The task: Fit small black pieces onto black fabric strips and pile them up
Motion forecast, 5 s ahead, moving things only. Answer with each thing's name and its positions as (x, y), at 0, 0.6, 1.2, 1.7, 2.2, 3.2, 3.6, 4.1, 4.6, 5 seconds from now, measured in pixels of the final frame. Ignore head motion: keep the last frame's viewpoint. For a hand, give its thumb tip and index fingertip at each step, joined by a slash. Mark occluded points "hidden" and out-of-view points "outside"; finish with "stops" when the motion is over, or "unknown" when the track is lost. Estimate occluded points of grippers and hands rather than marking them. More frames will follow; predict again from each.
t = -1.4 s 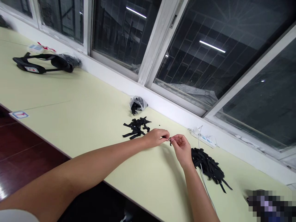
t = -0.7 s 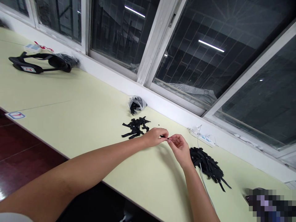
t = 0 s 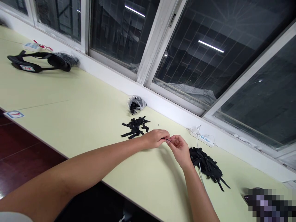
black fabric strip: (166, 139) (200, 147) hidden hidden hidden hidden hidden hidden hidden hidden
black fabric strip: hidden hidden hidden (147, 129) (163, 139) (165, 139) stops
left hand: (166, 140)/(167, 141) (164, 137)/(166, 136) (161, 133)/(164, 134) (146, 127)/(148, 127) (163, 133)/(164, 134) (163, 142)/(168, 145) (163, 143)/(169, 144) (161, 141)/(166, 145) (164, 141)/(164, 145) (163, 141)/(161, 144)
right hand: (168, 141)/(171, 139) (206, 150)/(205, 149) (203, 155)/(203, 156) (199, 149)/(199, 149) (172, 137)/(169, 136) (166, 140)/(165, 139) (166, 143)/(162, 140) (163, 143)/(160, 142) (166, 141)/(166, 143) (166, 142)/(166, 146)

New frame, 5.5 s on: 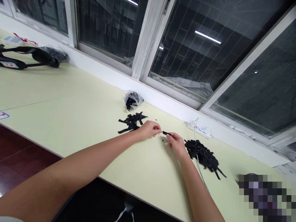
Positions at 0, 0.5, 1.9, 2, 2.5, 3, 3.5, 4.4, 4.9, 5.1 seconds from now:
black fabric strip: (166, 133) (165, 134) (168, 133) (168, 133) (163, 130) (160, 130) (163, 137) (163, 140) (166, 132) (193, 131)
small black piece: (163, 140) (163, 140) (163, 140) (163, 140) (164, 138) (165, 136) (165, 134) (164, 135) hidden hidden
left hand: (162, 132)/(160, 133) (162, 133)/(163, 136) (162, 133)/(163, 130) (162, 132)/(163, 130) (160, 130)/(162, 129) (158, 131)/(161, 132) (162, 137)/(165, 137) (162, 136)/(164, 135) (163, 132)/(164, 130) (160, 126)/(160, 125)
right hand: (166, 134)/(167, 135) (166, 135)/(167, 137) (165, 133)/(168, 133) (165, 133)/(168, 133) (164, 140)/(163, 139) (165, 141)/(164, 142) (166, 134)/(169, 132) (163, 136)/(167, 135) (168, 133)/(169, 133) (194, 133)/(194, 133)

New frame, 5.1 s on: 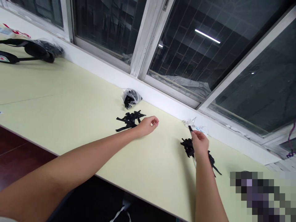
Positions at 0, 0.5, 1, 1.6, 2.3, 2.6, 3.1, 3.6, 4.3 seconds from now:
black fabric strip: hidden hidden (157, 126) (162, 133) (162, 134) (163, 137) (163, 138) (160, 136) (161, 133)
left hand: (158, 124)/(158, 124) (139, 119)/(143, 118) (156, 126)/(157, 128) (158, 132)/(161, 132) (158, 137)/(163, 138) (157, 136)/(161, 139) (156, 136)/(157, 141) (156, 136)/(160, 139) (159, 128)/(154, 133)
right hand: (192, 132)/(192, 132) (199, 141)/(201, 139) (167, 132)/(167, 130) (166, 134)/(166, 135) (161, 135)/(160, 136) (161, 136)/(157, 135) (159, 137)/(156, 135) (159, 138)/(157, 137) (163, 136)/(162, 139)

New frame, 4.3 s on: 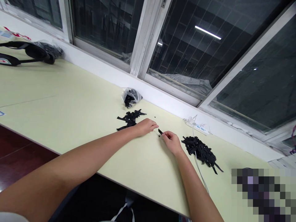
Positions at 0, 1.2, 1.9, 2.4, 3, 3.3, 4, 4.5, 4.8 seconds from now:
black fabric strip: (161, 132) (159, 131) (163, 130) (164, 129) (163, 126) (162, 126) (165, 133) (164, 136) (163, 136)
small black piece: (159, 136) (159, 136) (159, 136) (159, 135) (159, 135) (159, 135) (170, 126) (164, 129) hidden
left hand: (159, 126)/(154, 132) (158, 133)/(159, 132) (162, 128)/(163, 130) (160, 124)/(162, 127) (158, 120)/(160, 122) (158, 120)/(159, 123) (162, 127)/(163, 129) (163, 129)/(164, 131) (162, 130)/(163, 131)
right hand: (163, 135)/(162, 137) (161, 134)/(160, 135) (164, 131)/(162, 131) (161, 136)/(159, 134) (162, 137)/(159, 138) (160, 136)/(159, 137) (171, 126)/(175, 126) (166, 129)/(168, 128) (165, 129)/(167, 129)

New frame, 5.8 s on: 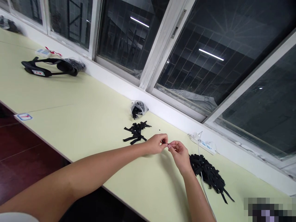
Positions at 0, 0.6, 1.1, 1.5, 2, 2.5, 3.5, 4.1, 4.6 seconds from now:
black fabric strip: hidden hidden hidden (147, 122) (159, 125) (163, 138) (166, 144) (166, 148) (166, 147)
left hand: (167, 145)/(166, 145) (149, 122)/(148, 122) (142, 126)/(142, 126) (150, 123)/(151, 124) (162, 126)/(160, 127) (166, 133)/(167, 135) (164, 146)/(166, 150) (164, 148)/(163, 151) (163, 147)/(163, 151)
right hand: (167, 145)/(169, 144) (206, 164)/(207, 164) (201, 156)/(201, 155) (189, 148)/(189, 148) (166, 144)/(166, 142) (161, 144)/(162, 145) (166, 145)/(165, 143) (166, 150)/(162, 147) (165, 149)/(161, 147)

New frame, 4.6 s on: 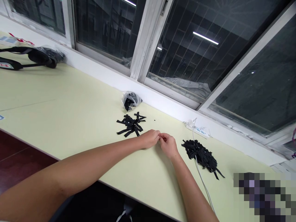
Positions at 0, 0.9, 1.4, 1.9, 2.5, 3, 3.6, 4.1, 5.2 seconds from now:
left hand: (158, 136)/(158, 141) (159, 133)/(160, 136) (159, 136)/(160, 137) (160, 135)/(160, 136) (159, 136)/(159, 138) (158, 136)/(160, 136) (157, 138)/(159, 138) (157, 136)/(160, 136) (161, 134)/(163, 137)
right hand: (160, 138)/(156, 137) (163, 138)/(163, 138) (162, 137)/(162, 137) (159, 138)/(160, 138) (160, 138)/(160, 140) (160, 137)/(161, 140) (160, 138)/(161, 140) (160, 137)/(161, 139) (164, 134)/(166, 133)

